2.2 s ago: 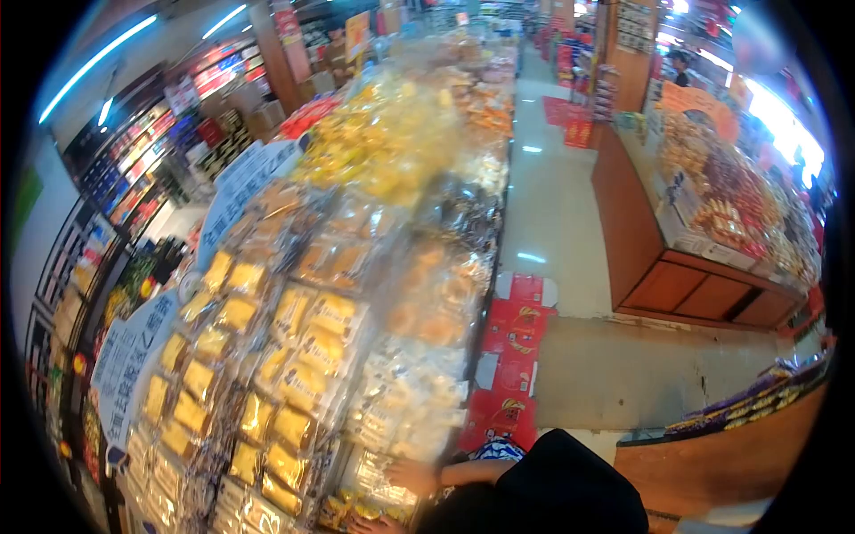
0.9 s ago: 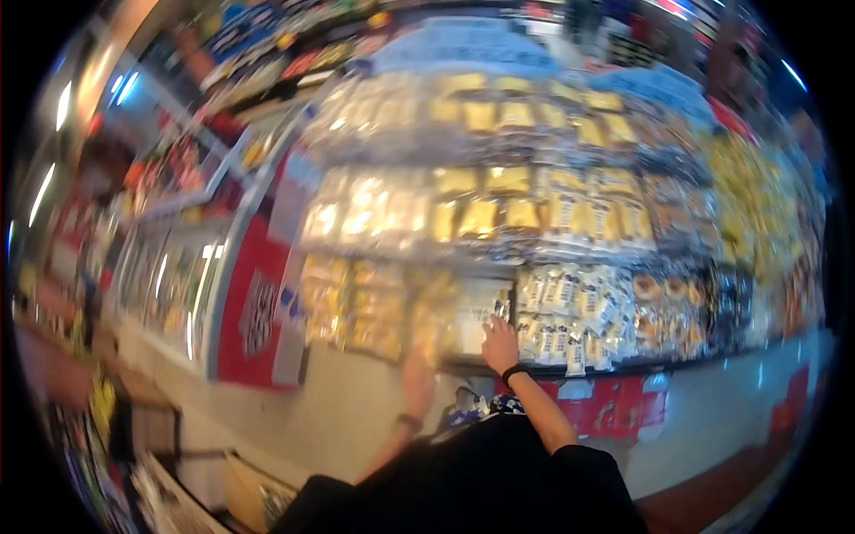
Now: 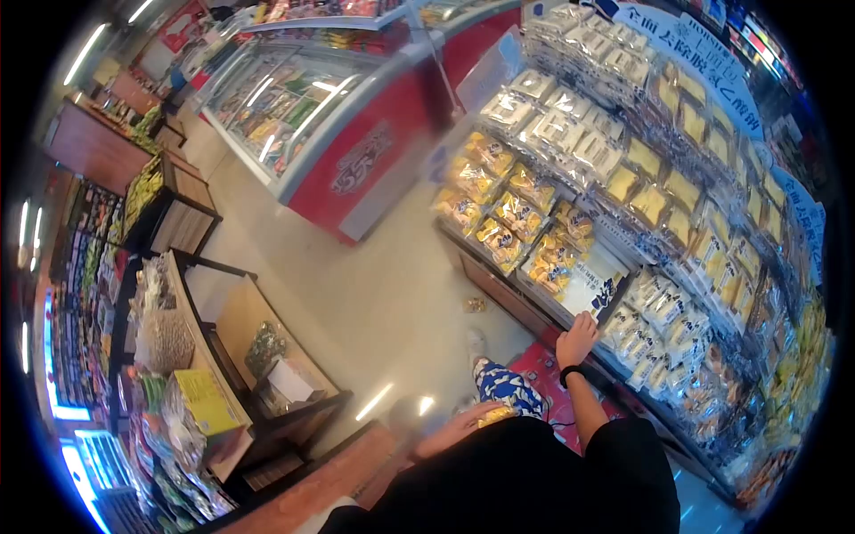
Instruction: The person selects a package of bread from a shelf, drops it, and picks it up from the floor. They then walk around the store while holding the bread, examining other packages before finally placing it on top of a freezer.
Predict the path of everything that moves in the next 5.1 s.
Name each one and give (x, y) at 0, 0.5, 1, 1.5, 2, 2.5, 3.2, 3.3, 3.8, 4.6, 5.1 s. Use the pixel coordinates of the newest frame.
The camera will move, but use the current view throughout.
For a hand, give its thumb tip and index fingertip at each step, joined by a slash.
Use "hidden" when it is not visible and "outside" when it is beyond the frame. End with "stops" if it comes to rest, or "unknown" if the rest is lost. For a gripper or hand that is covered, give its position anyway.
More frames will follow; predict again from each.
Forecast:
small yellow bread packet: (474, 304) (474, 304) (477, 302) (480, 300) (468, 295) (425, 265) (484, 298) (510, 298) (580, 221) (576, 226) hidden
yellow bread packet: (496, 415) (446, 381) (396, 366) (403, 356) (401, 355) (369, 331) (378, 278) (385, 280) (474, 273) (518, 266) (409, 252)
left hand: (490, 424)/(501, 405) (438, 381)/(453, 370) (387, 361)/(401, 353) (395, 355)/(407, 347) (390, 355)/(404, 345) (348, 327)/(366, 314) (366, 286)/(383, 275) (381, 288)/(397, 272) (475, 282)/(482, 265) (514, 276)/(518, 238) (385, 239)/(385, 226)
right hand: (569, 331)/(581, 313) (560, 320)/(577, 299) (456, 306)/(458, 299) (475, 310)/(476, 305) (463, 301)/(466, 291) (424, 284)/(428, 261) (489, 317)/(500, 301) (519, 314)/(527, 299) (579, 240)/(580, 226) (537, 273)/(542, 249) (433, 242)/(427, 217)

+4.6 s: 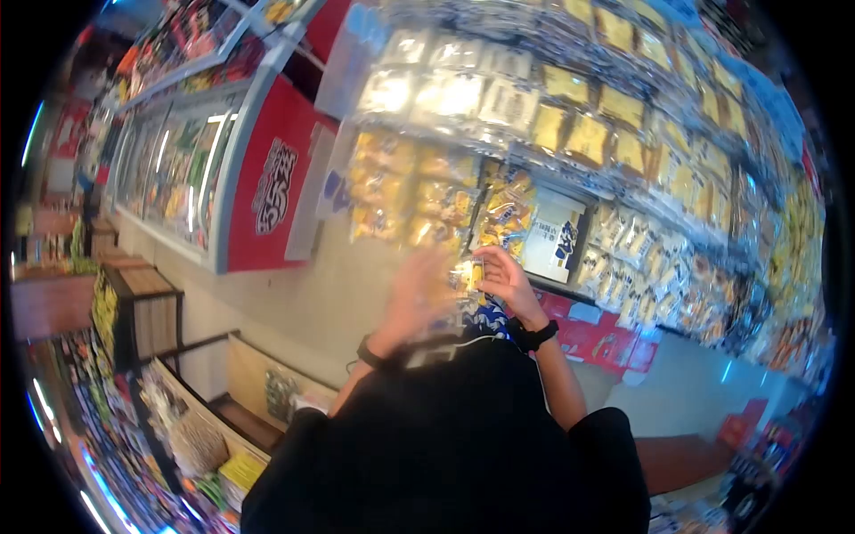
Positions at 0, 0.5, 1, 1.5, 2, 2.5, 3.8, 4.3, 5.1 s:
yellow bread packet: (458, 278) (361, 295) (289, 310) (244, 332) (209, 307) (193, 251) (190, 211) stops
left hand: (456, 303)/(445, 260) (317, 308)/(312, 290) (248, 335)/(249, 330) (209, 353)/(211, 354) (187, 320)/(188, 318) (158, 257)/(162, 250) (189, 258)/(191, 245) (231, 267)/(238, 260) (321, 266)/(337, 256)
right hand: (480, 285)/(478, 254) (364, 286)/(347, 260) (269, 294)/(263, 290) (224, 312)/(225, 313) (187, 286)/(190, 287) (189, 243)/(193, 239) (219, 278)/(219, 278) (275, 366)/(274, 360) (349, 346)/(352, 343)

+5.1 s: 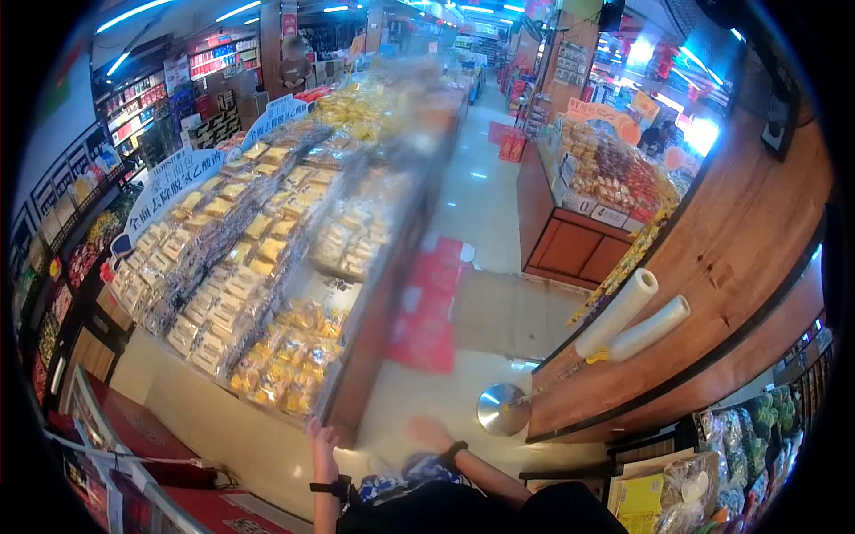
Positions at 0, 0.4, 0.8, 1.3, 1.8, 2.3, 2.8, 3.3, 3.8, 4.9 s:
yellow bread packet: hidden (301, 387) (304, 377) (329, 418) outside outside outside outside outside outside
left hand: (324, 429)/(319, 418) (318, 411)/(302, 401) (305, 404)/(305, 399) (323, 436)/(328, 438) outside outside outside outside outside unknown
right hand: (408, 428)/(406, 427) (335, 378)/(334, 364) (320, 372)/(320, 370) (343, 402)/(336, 401) (340, 516)/(334, 519) outside outside outside outside outside

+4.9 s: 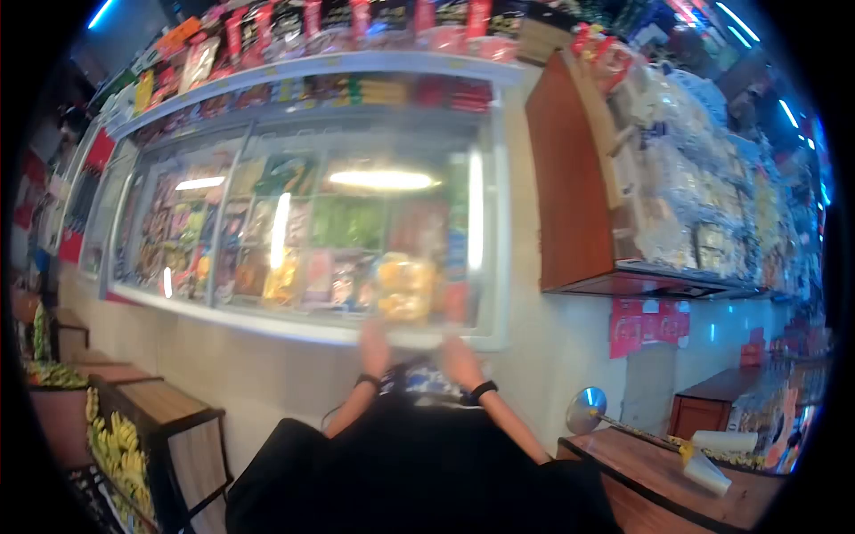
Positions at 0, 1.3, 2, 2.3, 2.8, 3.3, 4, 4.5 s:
yellow bread packet: hidden hidden (671, 248) (671, 248) (674, 252) (678, 247) (656, 311) (612, 378)
left hand: (378, 331)/(378, 319) (479, 334)/(465, 327) (538, 335)/(525, 334) (632, 286)/(625, 282) (682, 252)/(675, 238) (684, 254)/(682, 250) (657, 331)/(657, 330) (614, 403)/(614, 398)
right hand: (447, 353)/(444, 341) (549, 427)/(548, 423) (645, 329)/(643, 329) (662, 287)/(658, 284) (674, 259)/(673, 249) (683, 261)/(680, 252) (665, 298)/(661, 292) (622, 356)/(620, 355)

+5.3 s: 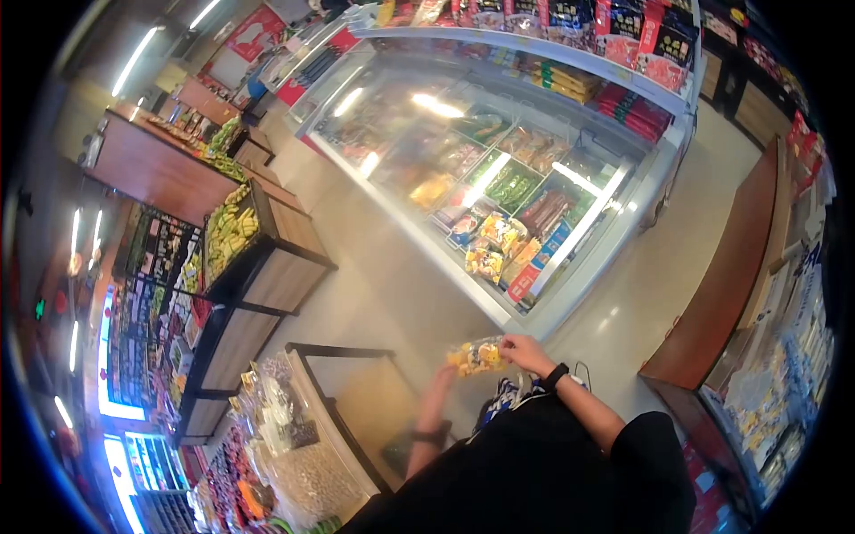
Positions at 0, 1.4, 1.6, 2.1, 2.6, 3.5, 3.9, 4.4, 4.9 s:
yellow bread packet: (478, 356) (474, 258) stops
left hand: (448, 374)/(454, 365) (453, 238)/(463, 243) (453, 243)/(463, 247) (459, 270)/(466, 270) (539, 410)/(543, 414) (676, 465)/(673, 466) (712, 453)/(709, 454) (750, 430)/(759, 416) (783, 394)/(783, 376)
right hand: (502, 350)/(503, 348) (472, 262)/(481, 259) (467, 267)/(480, 263) (493, 328)/(498, 326) (533, 443)/(536, 440) (632, 491)/(635, 487) (678, 476)/(679, 470) (734, 448)/(734, 444) (776, 418)/(786, 400)

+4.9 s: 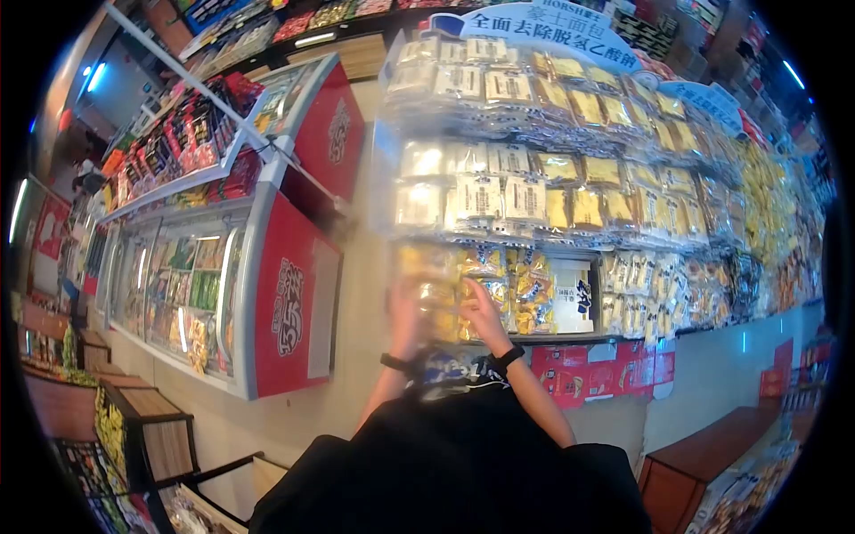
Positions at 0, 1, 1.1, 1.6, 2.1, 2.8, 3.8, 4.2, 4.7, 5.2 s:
yellow bread packet: (438, 307) (412, 367) (393, 379) (304, 450) (274, 469) (212, 423) (211, 365) stops
left hand: (420, 290)/(412, 274) (391, 376)/(385, 363) (373, 390)/(368, 377) (288, 461)/(285, 453) (255, 484)/(257, 477) (191, 431)/(197, 427) (194, 383)/(201, 380) (214, 394)/(221, 392) (279, 429)/(289, 426) (336, 433)/(344, 432)
right hand: (462, 309)/(466, 281) (438, 359)/(435, 356) (420, 372)/(418, 372) (317, 443)/(318, 444) (284, 452)/(288, 453) (223, 415)/(226, 417) (225, 395)/(227, 393) (244, 412)/(245, 409) (315, 464)/(312, 460) (358, 461)/(356, 456)

